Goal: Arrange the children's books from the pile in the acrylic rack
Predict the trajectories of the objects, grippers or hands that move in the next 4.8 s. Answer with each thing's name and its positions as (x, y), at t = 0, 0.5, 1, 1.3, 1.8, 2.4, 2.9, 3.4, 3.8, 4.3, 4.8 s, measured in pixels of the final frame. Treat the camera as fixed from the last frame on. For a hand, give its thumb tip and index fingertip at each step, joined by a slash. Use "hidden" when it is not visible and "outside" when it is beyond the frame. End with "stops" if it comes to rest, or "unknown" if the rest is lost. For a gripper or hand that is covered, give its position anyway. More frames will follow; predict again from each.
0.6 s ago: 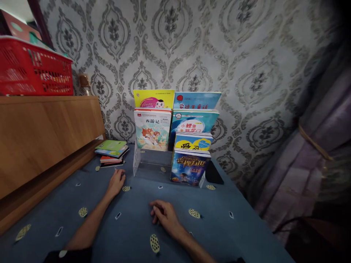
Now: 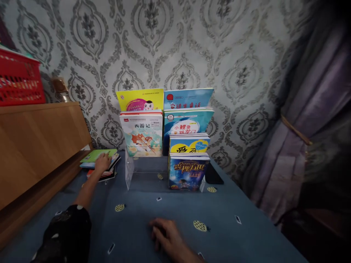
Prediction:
green-backed book with boy playing guitar on cover: (98, 156) (97, 158) (96, 160) (95, 165) (95, 208) (96, 210) (100, 225) (117, 238) (137, 245) (159, 258) outside
left hand: (110, 157)/(109, 156) (102, 163)/(101, 161) (98, 168)/(99, 168) (96, 177)/(101, 174) (88, 209)/(91, 199) (92, 194)/(92, 188) (98, 206)/(99, 194) (114, 218)/(118, 202) (132, 218)/(136, 204) (156, 222)/(159, 206) (153, 219)/(157, 207)
right hand: (149, 227)/(146, 233) (150, 227)/(146, 232) (151, 229)/(146, 231) (151, 229)/(145, 230) (152, 230)/(144, 229) (154, 233)/(144, 230) (154, 233)/(144, 229) (156, 225)/(149, 220) (157, 226)/(150, 219) (170, 224)/(162, 214) (162, 230)/(152, 217)

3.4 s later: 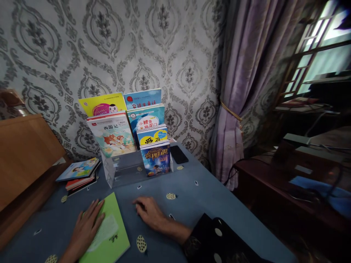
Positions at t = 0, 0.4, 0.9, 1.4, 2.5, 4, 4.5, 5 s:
green-backed book with boy playing guitar on cover: (105, 230) (123, 228) (141, 229) (136, 233) (138, 228) stops
left hand: (102, 216)/(104, 201) (118, 210)/(121, 197) (139, 205)/(140, 193) (135, 203)/(138, 193) (132, 204)/(134, 195) (152, 206)/(151, 191) (152, 206)/(153, 193) (151, 206)/(153, 195)
right hand: (137, 206)/(131, 204) (138, 206)/(132, 203) (149, 202)/(143, 197) (142, 209)/(133, 201) (144, 204)/(138, 196) (150, 182)/(146, 182) (150, 182)/(145, 182) (147, 187)/(143, 189)

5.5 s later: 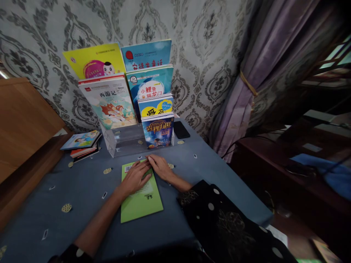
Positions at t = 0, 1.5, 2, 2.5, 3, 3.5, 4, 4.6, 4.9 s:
left hand: (151, 174)/(154, 166) (156, 211)/(164, 198) (161, 228)/(168, 207) (155, 234)/(157, 209) (141, 235)/(142, 211) (140, 236)/(143, 220) (141, 234)/(142, 212) (141, 234)/(142, 212) (144, 240)/(145, 215)
right hand: (148, 157)/(144, 159) (148, 158)/(144, 159) (148, 158)/(143, 159) (147, 159)/(143, 160) (143, 171)/(139, 169) (122, 236)/(111, 224) (123, 194)/(116, 185) (135, 174)/(135, 162) (138, 182)/(137, 166)

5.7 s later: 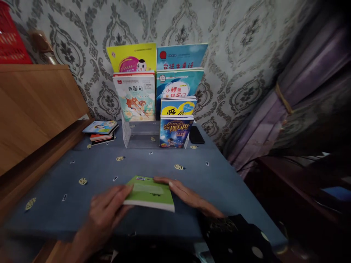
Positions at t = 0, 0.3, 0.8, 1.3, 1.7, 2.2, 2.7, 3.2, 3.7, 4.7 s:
green-backed book with boy playing guitar on cover: (150, 192) (145, 178) (147, 181) stops
left hand: (126, 200)/(133, 185) (134, 173)/(134, 164) (134, 158)/(134, 155) (139, 169)/(137, 160) (145, 170)/(141, 157) (155, 170)/(153, 156) (158, 170)/(160, 157) (159, 170)/(161, 159) (159, 175)/(164, 166) (162, 199)/(169, 184)
right hand: (167, 182)/(153, 180) (162, 191)/(154, 180) (160, 190)/(159, 175) (159, 183)/(156, 171) (158, 180)/(155, 169) (160, 179)/(155, 170) (160, 179)/(156, 169) (161, 178)/(157, 169) (164, 174)/(160, 168) (163, 174)/(159, 169)

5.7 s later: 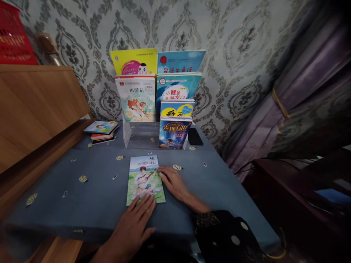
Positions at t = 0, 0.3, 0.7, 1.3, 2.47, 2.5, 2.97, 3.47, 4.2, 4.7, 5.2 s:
green-backed book with boy playing guitar on cover: (145, 180) (145, 180) (145, 180) (145, 180) (145, 180) (145, 180) (145, 180) (145, 180) (145, 179) (142, 175) (145, 165)
left hand: (153, 225)/(157, 202) (144, 224)/(146, 202) (143, 226)/(144, 208) (143, 226)/(145, 200) (141, 196)/(143, 176) (141, 192)/(143, 174) (146, 168)/(144, 157) (148, 197)/(153, 179) (125, 159)/(125, 159) unknown
right hand: (160, 173)/(155, 171) (145, 196)/(138, 187) (128, 208)/(120, 194) (128, 184)/(123, 173) (149, 174)/(150, 159) (149, 175)/(150, 160) (151, 196)/(152, 173) (153, 199)/(153, 175) (155, 185)/(156, 172) (154, 178)/(154, 168) (158, 170)/(157, 159)

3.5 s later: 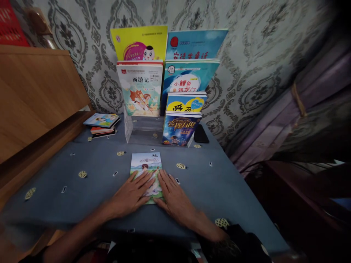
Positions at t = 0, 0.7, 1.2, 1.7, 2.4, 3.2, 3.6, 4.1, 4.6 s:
green-backed book with boy playing guitar on cover: (146, 178) (147, 178) (144, 174) (148, 164) (139, 99) (140, 110) (140, 110) (140, 111) (140, 114)
left hand: (149, 196)/(156, 178) (125, 156)/(126, 156) unknown
right hand: (154, 198)/(155, 174) (157, 185)/(158, 170) (156, 176)/(157, 165) (161, 169)/(160, 157) (159, 103)/(154, 98) (150, 116)/(153, 102) (152, 119)/(155, 105) (154, 119)/(152, 107) (153, 123)/(152, 111)

